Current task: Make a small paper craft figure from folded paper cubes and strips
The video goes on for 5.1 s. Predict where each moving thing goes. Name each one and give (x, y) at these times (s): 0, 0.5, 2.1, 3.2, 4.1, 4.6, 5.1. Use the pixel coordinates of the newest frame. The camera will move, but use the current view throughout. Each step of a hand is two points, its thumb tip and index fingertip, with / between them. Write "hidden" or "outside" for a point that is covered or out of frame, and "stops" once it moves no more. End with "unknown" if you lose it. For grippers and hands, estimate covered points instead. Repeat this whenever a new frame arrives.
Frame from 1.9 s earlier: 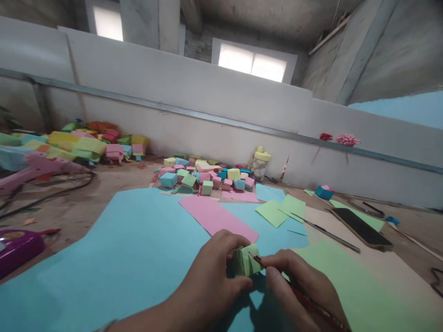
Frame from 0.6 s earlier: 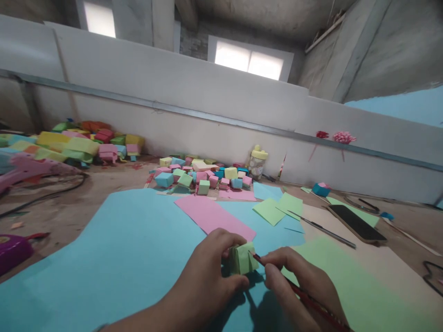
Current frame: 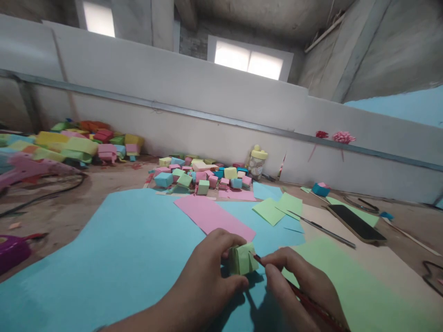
red pencil: (300, 294) (299, 296) hidden (298, 295) (292, 297) stops

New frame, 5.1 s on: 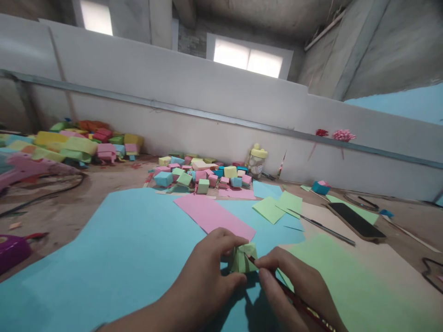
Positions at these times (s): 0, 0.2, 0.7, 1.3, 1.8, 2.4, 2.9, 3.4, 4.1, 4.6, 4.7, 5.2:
red pencil: (293, 295) (293, 296) (295, 295) (302, 291) (300, 294) (307, 292) (302, 294) (301, 293) (300, 294) (302, 296) stops
right hand: (266, 273)/(262, 279) (266, 274)/(262, 280) (269, 271)/(264, 277) (274, 268)/(272, 279) (270, 268)/(268, 281) (279, 269)/(272, 274) (271, 275)/(262, 282) (270, 276)/(261, 281) (271, 274)/(262, 281) (272, 274)/(265, 282) (272, 273)/(265, 284) (274, 274)/(269, 284)

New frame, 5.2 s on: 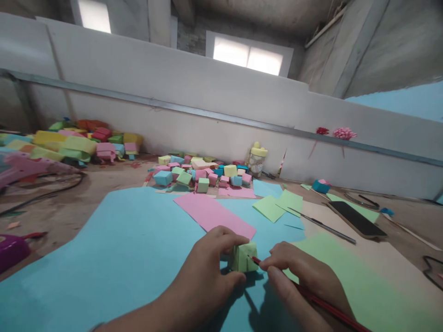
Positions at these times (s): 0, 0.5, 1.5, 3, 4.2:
red pencil: (306, 294) (300, 295) (302, 298) (298, 296) (298, 298)

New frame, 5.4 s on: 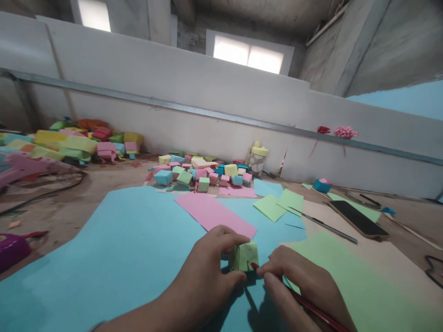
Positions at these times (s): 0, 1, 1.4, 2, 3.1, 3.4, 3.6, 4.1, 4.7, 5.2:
red pencil: (300, 299) (320, 282) (322, 283) (305, 288) (299, 300) (305, 290) (302, 290) (298, 290) (290, 296) (296, 298)
right hand: (271, 277)/(265, 288) (294, 268)/(285, 257) (284, 259)/(282, 264) (276, 270)/(270, 276) (273, 278)/(275, 295) (277, 270)/(272, 279) (275, 270)/(270, 278) (271, 270)/(267, 277) (270, 280)/(267, 288) (275, 277)/(277, 294)

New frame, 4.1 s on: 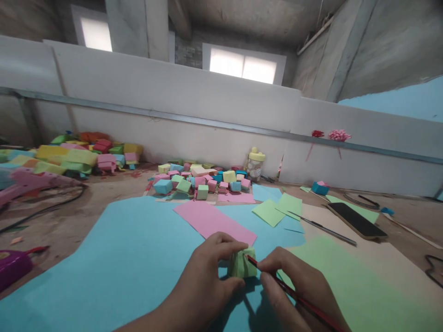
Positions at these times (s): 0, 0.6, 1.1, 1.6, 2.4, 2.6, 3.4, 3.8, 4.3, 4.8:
light green paper cube: (244, 263) (243, 263) (243, 263) (243, 263) (243, 263) (244, 263) (244, 263) (244, 264) (244, 259) (234, 234)
red pencil: (295, 295) (287, 301) (293, 303) (305, 295) (301, 303) (307, 298) (286, 303) (287, 304) (319, 280) (322, 243)
left hand: (232, 284)/(252, 254) (235, 281)/(253, 253) (235, 283)/(252, 250) (233, 285)/(251, 252) (235, 284)/(250, 250) (234, 285)/(251, 251) (235, 282)/(252, 253) (237, 284)/(253, 254) (236, 278)/(249, 244) (239, 249)/(236, 221)
right hand: (269, 276)/(265, 283) (267, 286)/(265, 294) (272, 282)/(275, 300) (281, 275)/(286, 292) (277, 279)/(280, 296) (280, 278)/(283, 294) (266, 287)/(263, 294) (266, 287)/(264, 299) (290, 259)/(286, 256) (328, 235)/(327, 245)

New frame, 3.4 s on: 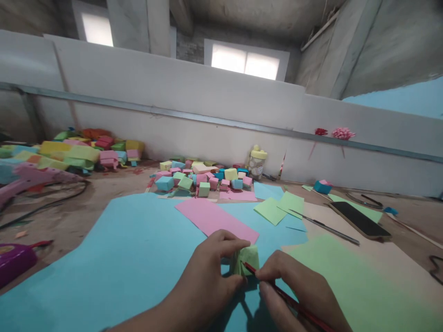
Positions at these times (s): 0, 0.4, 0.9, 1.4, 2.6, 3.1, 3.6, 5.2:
light green paper cube: (246, 260) (246, 261) (245, 256) (236, 231) (254, 266) (258, 269) (260, 262) (215, 170)
red pencil: (290, 301) (290, 303) (323, 280) (321, 241) (327, 262) stops
left hand: (237, 279)/(254, 251) (239, 280)/(255, 252) (238, 275)/(252, 241) (242, 246)/(238, 218) (261, 284)/(265, 266) (258, 270)/(260, 254) (254, 257)/(250, 243) unknown
right hand: (269, 285)/(266, 291) (269, 284)/(267, 297) (294, 258)/(289, 254) (331, 234)/(330, 244) (275, 282)/(257, 231) (265, 274)/(255, 250) (274, 274)/(255, 251) (213, 172)/(214, 166)

